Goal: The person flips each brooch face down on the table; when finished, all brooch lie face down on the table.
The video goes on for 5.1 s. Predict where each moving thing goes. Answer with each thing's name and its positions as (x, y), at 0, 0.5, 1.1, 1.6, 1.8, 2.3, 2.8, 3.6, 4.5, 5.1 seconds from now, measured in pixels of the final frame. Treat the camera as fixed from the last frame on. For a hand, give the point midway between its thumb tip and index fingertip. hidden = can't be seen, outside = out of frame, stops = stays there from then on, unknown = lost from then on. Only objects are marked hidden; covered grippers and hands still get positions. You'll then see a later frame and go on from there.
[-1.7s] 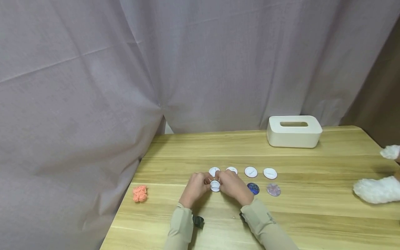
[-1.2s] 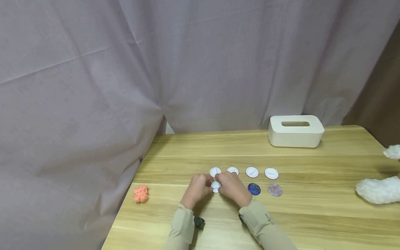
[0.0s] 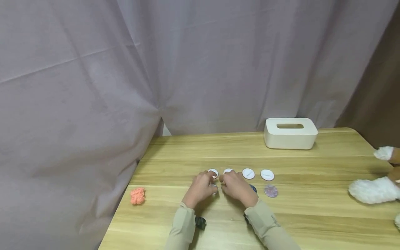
left hand: (223, 182) (234, 186) (234, 194) (235, 192) (235, 191) (235, 184) (233, 187) (234, 190) (238, 185) (249, 185)
right hand: (230, 184) (236, 190) (244, 192) (242, 192) (241, 190) (244, 187) (242, 185) (243, 190) (243, 183) (254, 180)

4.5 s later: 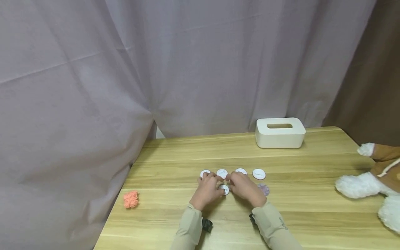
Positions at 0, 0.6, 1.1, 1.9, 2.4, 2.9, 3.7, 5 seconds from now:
left hand: (231, 185) (241, 184) (246, 191) (248, 192) (247, 187) (246, 186) (245, 187) (251, 185)
right hand: (235, 183) (246, 180) (254, 188) (255, 191) (254, 189) (255, 185) (253, 187) (257, 186)

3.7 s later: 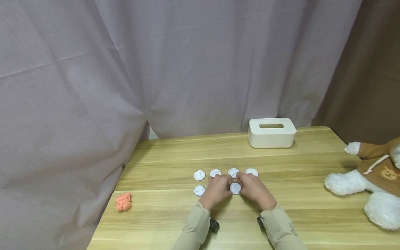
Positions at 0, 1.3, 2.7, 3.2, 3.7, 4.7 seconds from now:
left hand: (238, 187) (244, 185) (258, 191) (257, 186) (258, 185) (257, 190)
right hand: (246, 187) (250, 185) (266, 192) (266, 189) stops

